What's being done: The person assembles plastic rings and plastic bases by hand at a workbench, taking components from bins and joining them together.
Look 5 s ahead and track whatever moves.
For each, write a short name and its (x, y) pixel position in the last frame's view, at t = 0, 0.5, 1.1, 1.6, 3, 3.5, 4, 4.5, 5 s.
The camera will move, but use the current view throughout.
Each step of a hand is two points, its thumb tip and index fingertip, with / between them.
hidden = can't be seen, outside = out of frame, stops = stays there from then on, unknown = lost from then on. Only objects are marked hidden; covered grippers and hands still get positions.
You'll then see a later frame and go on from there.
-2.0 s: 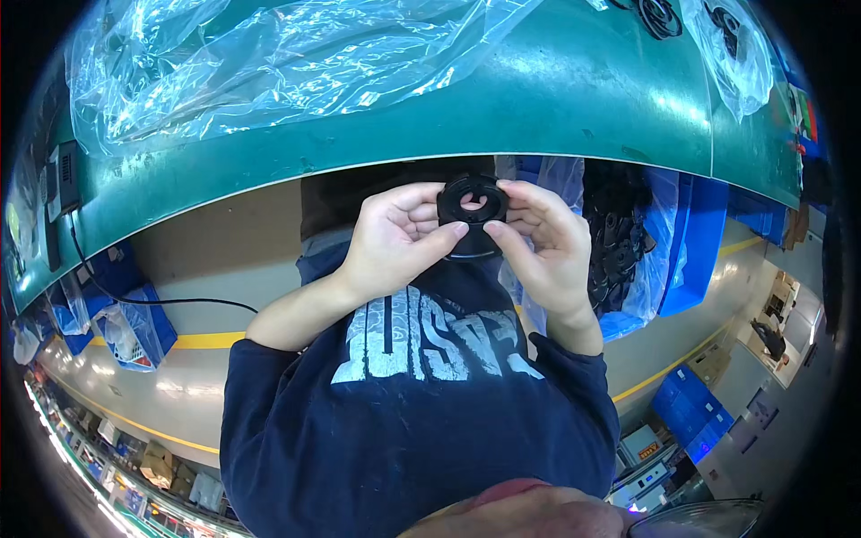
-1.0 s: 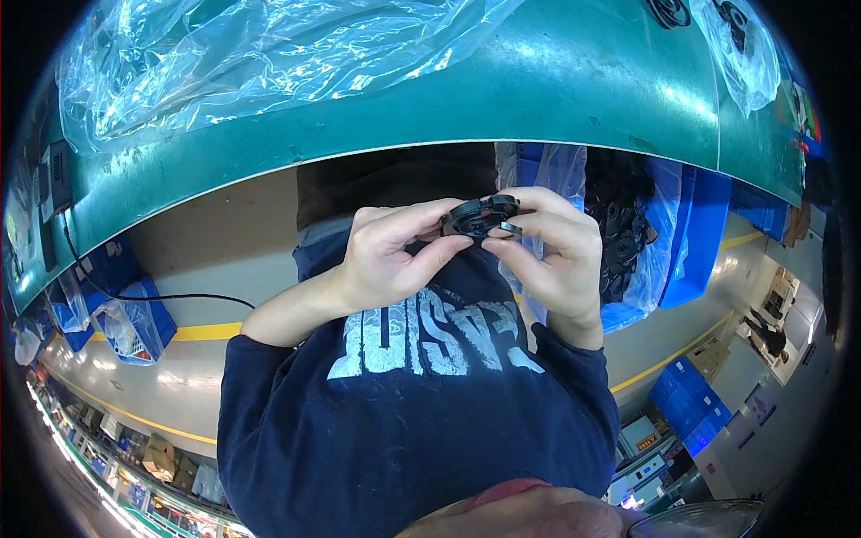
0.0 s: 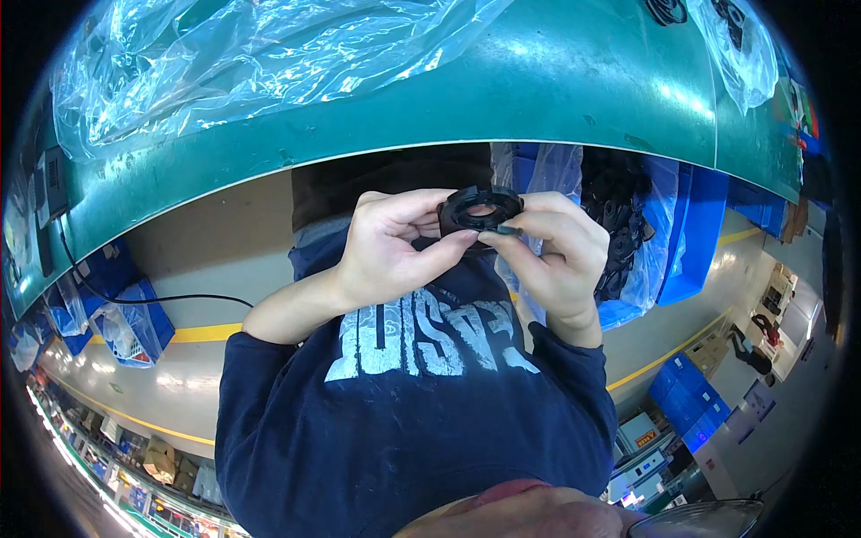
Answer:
black plastic base with ring: (480, 217) (477, 218) (471, 243) (472, 251) (486, 239) (485, 231) (484, 221) (460, 212) (459, 238)
left hand: (467, 236)/(480, 196) (455, 224)/(472, 191) (458, 245)/(483, 190) (458, 227)/(473, 200) (466, 240)/(484, 213) (462, 236)/(478, 197) (461, 230)/(471, 187) (438, 207)/(452, 180) (434, 197)/(449, 195)
right hand: (492, 235)/(506, 223) (498, 224)/(521, 169) (496, 223)/(504, 215) (492, 227)/(497, 221) (493, 200)/(491, 188) (496, 215)/(498, 169) (496, 198)/(501, 167) (467, 215)/(465, 186) (475, 197)/(466, 196)

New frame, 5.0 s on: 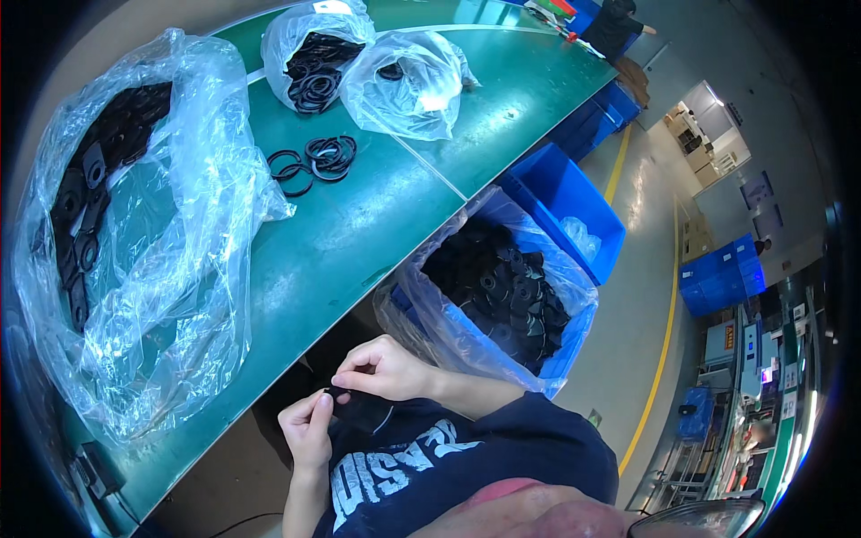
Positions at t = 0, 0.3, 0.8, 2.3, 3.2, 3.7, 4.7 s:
black plastic base with ring: (358, 409) (356, 389) (416, 339) hidden hidden hidden hidden
black plastic base: hidden hidden hidden hidden hidden (98, 202) (123, 196)
left hand: (326, 397)/(337, 389) (331, 388)/(340, 376) (342, 388)/(346, 369) (293, 439)/(294, 415) (115, 272)/(106, 247) (107, 209)/(90, 199) (119, 203)/(111, 187)
right hand: (341, 382)/(339, 384) (360, 381)/(346, 373) (422, 323)/(416, 325) (484, 307)/(506, 291) (396, 317)/(396, 289) (381, 344)/(376, 325) (400, 114)/(399, 101)

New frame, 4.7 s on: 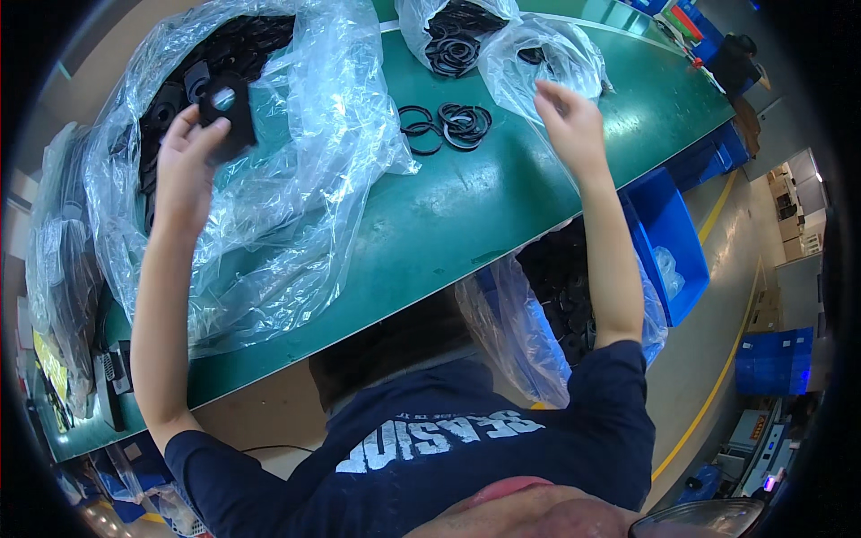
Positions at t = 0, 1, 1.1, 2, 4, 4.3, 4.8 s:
black plastic base: (227, 114) (321, 214) (323, 214) hidden (362, 257) (377, 274) (375, 269)
left hand: (221, 121)/(214, 103) (315, 214)/(317, 192) (317, 213)/(317, 192) unknown
right hand: (538, 99)/(537, 85) (532, 39)/(542, 43) (539, 36)/(547, 44) (521, 46)/(524, 54) (387, 260)/(366, 238) (396, 242)/(382, 221) (414, 125)/(418, 116)

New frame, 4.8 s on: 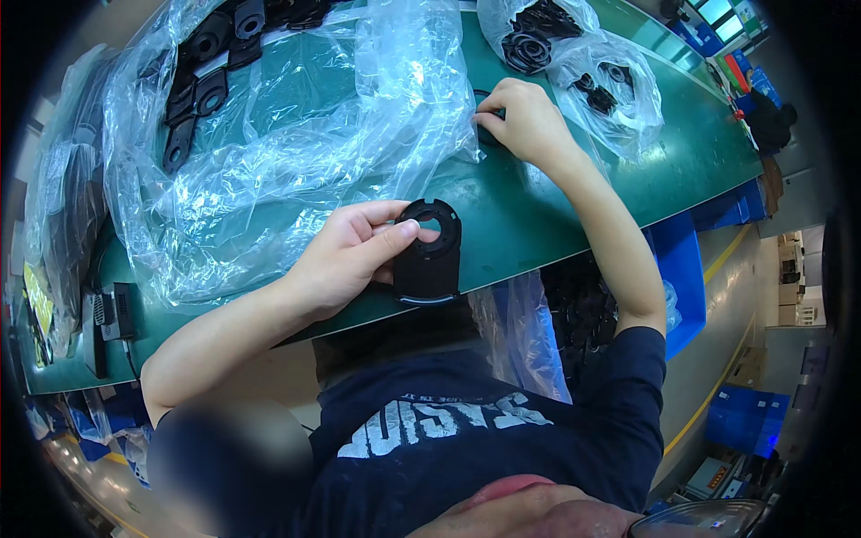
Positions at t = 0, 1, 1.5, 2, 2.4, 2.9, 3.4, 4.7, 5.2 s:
black plastic base: (428, 252) (424, 245) (430, 245) (433, 234) (436, 237) (430, 248) (436, 264) (431, 245) (440, 253)
thin black plastic ring: (490, 126) (518, 214) (507, 208) (455, 216) (435, 212) (435, 222) (443, 242) (431, 223) (436, 232)
left hand: (415, 222)/(433, 219) (411, 212)/(429, 216) (411, 215)/(428, 212) (412, 214)/(435, 197) unknown
right hand: (484, 113)/(489, 105) (518, 196)/(497, 191) (509, 226)/(515, 180) (456, 238)/(473, 177) (441, 237)/(451, 178) (439, 233)/(441, 185) (436, 223)/(434, 215) (445, 247)/(447, 193) (467, 232)/(470, 206)

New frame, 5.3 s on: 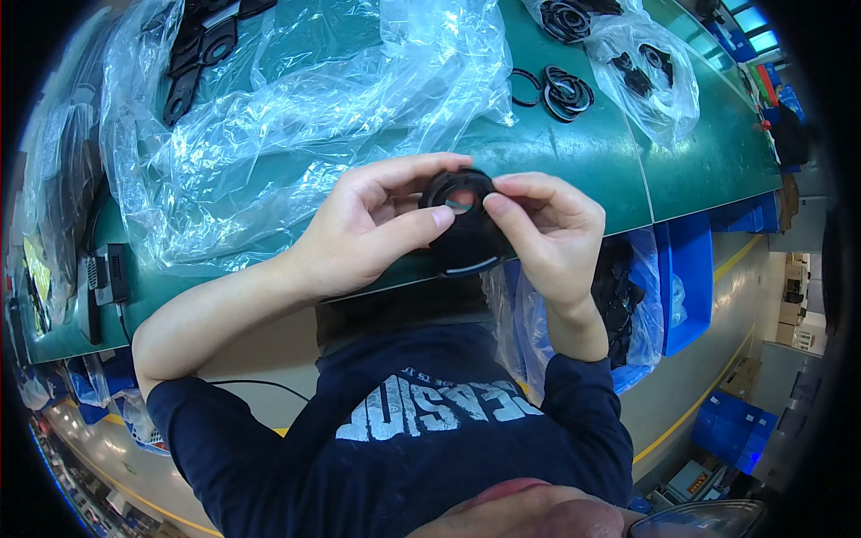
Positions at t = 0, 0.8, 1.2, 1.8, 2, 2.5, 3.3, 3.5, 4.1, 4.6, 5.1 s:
black plastic base: (464, 223) (452, 250) (472, 232) (466, 234) (467, 235) (471, 232) (468, 245) (465, 253) (474, 250) (476, 216) (477, 215)
thin black plastic ring: (460, 200) (451, 221) (463, 213) (465, 205) (471, 214) (460, 206) (461, 217) (457, 225) (459, 225) (469, 191) (470, 189)
left hand: (445, 211)/(469, 161) (441, 216)/(455, 203) (453, 225)/(473, 186) (445, 232)/(464, 178) (452, 235)/(472, 180) (449, 222)/(469, 174) (440, 212)/(455, 199) (439, 216)/(451, 203) (447, 205)/(466, 194) (455, 216)/(470, 188) (455, 215)/(469, 186)
right hand: (493, 200)/(498, 182) (469, 224)/(466, 213) (484, 202)/(479, 186) (479, 201)/(488, 179) (488, 211)/(498, 188) (494, 200)/(502, 193) (472, 215)/(472, 202) (465, 218)/(465, 209) (476, 197)/(468, 199) (493, 173)/(486, 159) (485, 183)/(490, 139)

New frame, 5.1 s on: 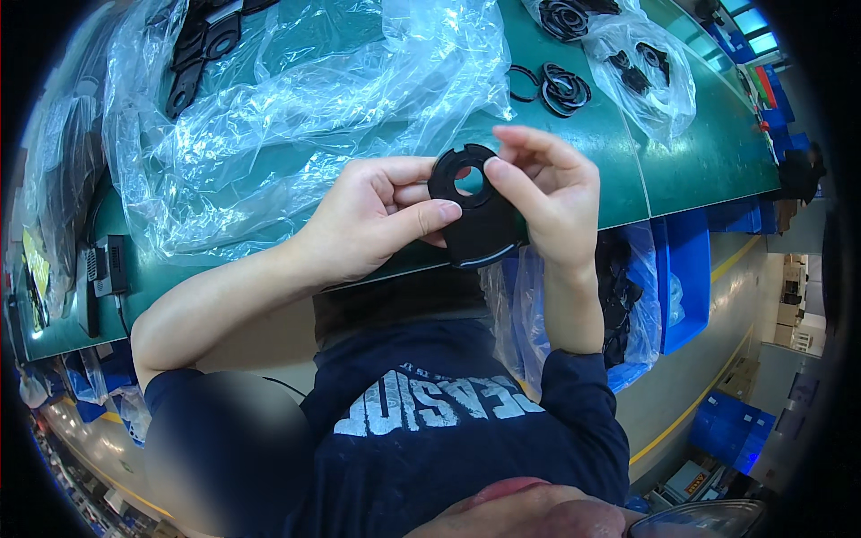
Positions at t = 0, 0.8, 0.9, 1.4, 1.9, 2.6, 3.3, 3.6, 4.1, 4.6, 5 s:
black plastic base: (475, 206) (467, 219) (472, 223) (577, 285) hidden hidden hidden hidden hidden hidden hidden
thin black plastic ring: (468, 180) (462, 198) (469, 206) (577, 275) hidden hidden hidden hidden hidden hidden hidden
black plastic base: hidden hidden hidden hidden hidden (251, 4) outside outside (333, 62) (399, 141) (441, 154)
left hand: (454, 205)/(467, 178) (440, 185)/(460, 180) (447, 193)/(465, 185) (426, 216)/(452, 181) (430, 230)/(462, 201) (263, 16)/(257, 0) outside outside (330, 77)/(359, 49) (426, 96)/(416, 104) (434, 128)/(436, 112)
right hand: (483, 174)/(488, 133) (485, 217)/(473, 172) (489, 226)/(481, 179) (585, 287)/(589, 274) (579, 298)/(592, 293) (571, 270)/(585, 259) (565, 287)/(567, 270) (594, 245)/(594, 229) (625, 70)/(626, 63) (632, 54)/(633, 48) (585, 123)/(582, 100)

